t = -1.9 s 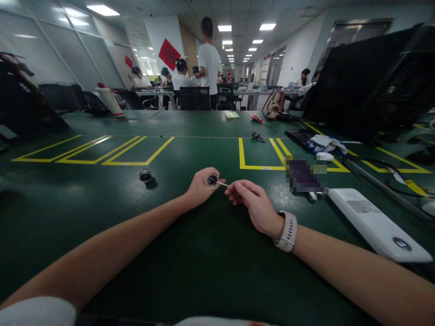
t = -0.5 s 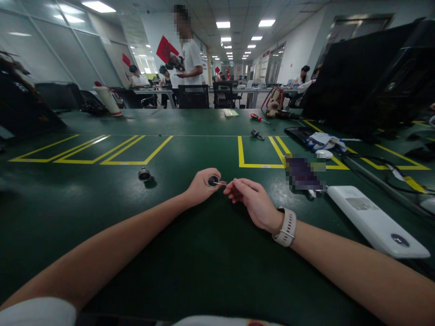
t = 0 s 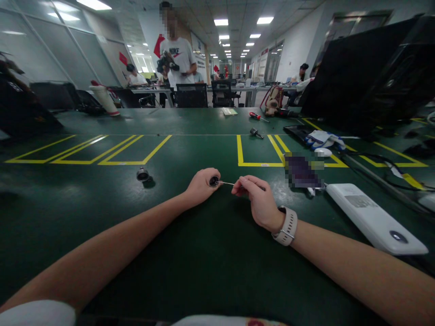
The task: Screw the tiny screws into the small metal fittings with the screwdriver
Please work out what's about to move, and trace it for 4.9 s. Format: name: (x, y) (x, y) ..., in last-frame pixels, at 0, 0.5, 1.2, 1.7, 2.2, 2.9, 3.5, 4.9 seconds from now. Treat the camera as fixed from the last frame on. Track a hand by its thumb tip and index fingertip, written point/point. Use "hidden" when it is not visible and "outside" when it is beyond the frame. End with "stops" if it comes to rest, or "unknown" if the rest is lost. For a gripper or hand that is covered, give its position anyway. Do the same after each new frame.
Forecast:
purple-handled screwdriver: (234, 185) (238, 188) (236, 193) (233, 184) (235, 185) (235, 185) (235, 186) (237, 192)
right hand: (239, 178)/(234, 188) (242, 178)/(239, 191) (226, 189)/(223, 199) (239, 177)/(233, 188) (238, 176)/(235, 187) (238, 176)/(234, 187) (239, 176)/(235, 187) (229, 188)/(225, 198)

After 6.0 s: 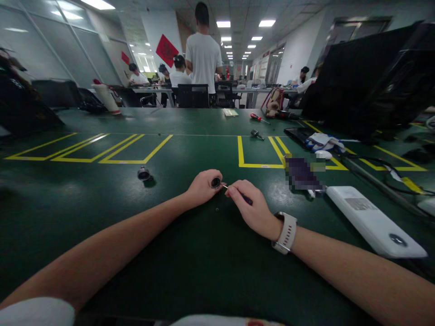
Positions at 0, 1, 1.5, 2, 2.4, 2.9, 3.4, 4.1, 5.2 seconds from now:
small round metal fitting: (216, 183) (216, 185) (216, 185) (216, 185) (215, 184) (215, 181) (214, 180) (200, 164) (213, 175)
purple-handled screwdriver: (239, 194) (235, 185) (237, 186) (234, 187) (237, 185) (240, 188) (239, 190) (216, 179) (252, 241)
left hand: (223, 184)/(218, 186) (224, 185)/(219, 187) (223, 186)/(219, 187) (222, 184)/(219, 187) (224, 185)/(219, 186) (221, 184)/(217, 185) (221, 182)/(217, 183) (207, 162)/(203, 163) (223, 173)/(218, 174)
right hand: (229, 189)/(226, 200) (240, 178)/(233, 189) (241, 175)/(236, 188) (237, 180)/(233, 193) (241, 175)/(238, 186) (243, 177)/(242, 190) (239, 180)/(239, 193) (209, 183)/(209, 177) (253, 252)/(246, 256)

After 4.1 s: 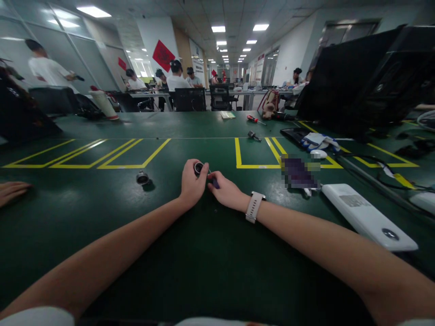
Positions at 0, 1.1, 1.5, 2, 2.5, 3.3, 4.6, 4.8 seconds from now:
small round metal fitting: (198, 168) (211, 177) (213, 178) (190, 168) (204, 181) (207, 185) (207, 193) (205, 191)
purple-handled screwdriver: (214, 181) (250, 241) (233, 210) (231, 181) (245, 184) (242, 190) (234, 215) (246, 197)
left hand: (205, 165)/(201, 166) (221, 176)/(216, 176) (225, 177)/(219, 178) (203, 161)/(208, 165) (203, 186)/(208, 174) (208, 189)/(211, 176) (215, 190)/(214, 185) (212, 188)/(212, 182)
right hand: (208, 185)/(207, 180) (251, 251)/(245, 256) (234, 213)/(227, 216) (225, 186)/(219, 182) (239, 178)/(239, 186) (232, 187)/(234, 196) (222, 218)/(216, 215) (235, 196)/(230, 200)

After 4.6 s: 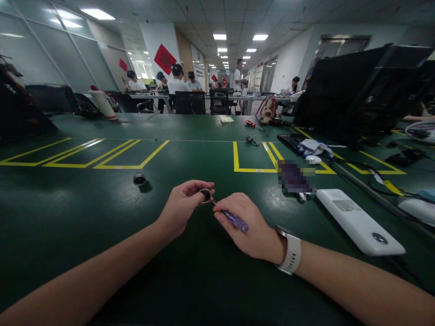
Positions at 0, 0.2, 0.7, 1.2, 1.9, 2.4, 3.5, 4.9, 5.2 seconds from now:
purple-handled screwdriver: (230, 216) (243, 199) (238, 193) (238, 196) (235, 210) (234, 214) (234, 197) (233, 212) (231, 214)
left hand: (212, 193)/(212, 188) (209, 190)/(210, 185) (208, 190)/(206, 183) (208, 190)/(207, 181) (213, 196)/(213, 189) (213, 194)/(214, 189) (207, 190)/(204, 181) (211, 195)/(211, 190) (209, 193)/(210, 190)
right hand: (219, 220)/(213, 216) (232, 198)/(227, 202) (230, 189)/(230, 195) (227, 194)/(230, 207) (223, 210)/(218, 211) (222, 214)/(216, 214) (226, 194)/(224, 203) (222, 215)/(215, 211) (220, 215)/(214, 211)

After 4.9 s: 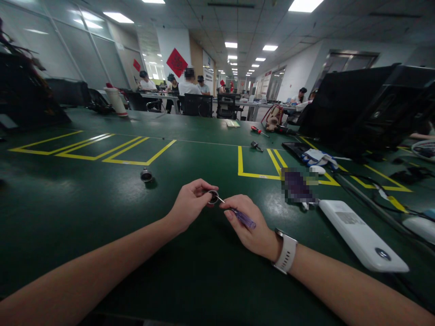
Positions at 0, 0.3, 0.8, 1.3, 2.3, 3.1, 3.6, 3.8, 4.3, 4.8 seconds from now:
small round metal fitting: (213, 197) (212, 195) (213, 184) (212, 187) (213, 194) stops
purple-handled screwdriver: (238, 214) (236, 215) (245, 201) (239, 203) (239, 201) (240, 201) (234, 198) (239, 200) (234, 198) (239, 200)
left hand: (217, 195)/(217, 191) (215, 193)/(216, 190) (217, 191)/(219, 179) (225, 194)/(217, 187) (218, 196)/(217, 197) stops
right hand: (227, 215)/(221, 211) (225, 216)/(219, 211) (237, 200)/(231, 201) (230, 205)/(228, 201) (233, 199)/(227, 202) (234, 202)/(228, 204) (236, 197)/(232, 199) (234, 200)/(228, 203) (237, 196)/(233, 199) (234, 200)/(227, 203)

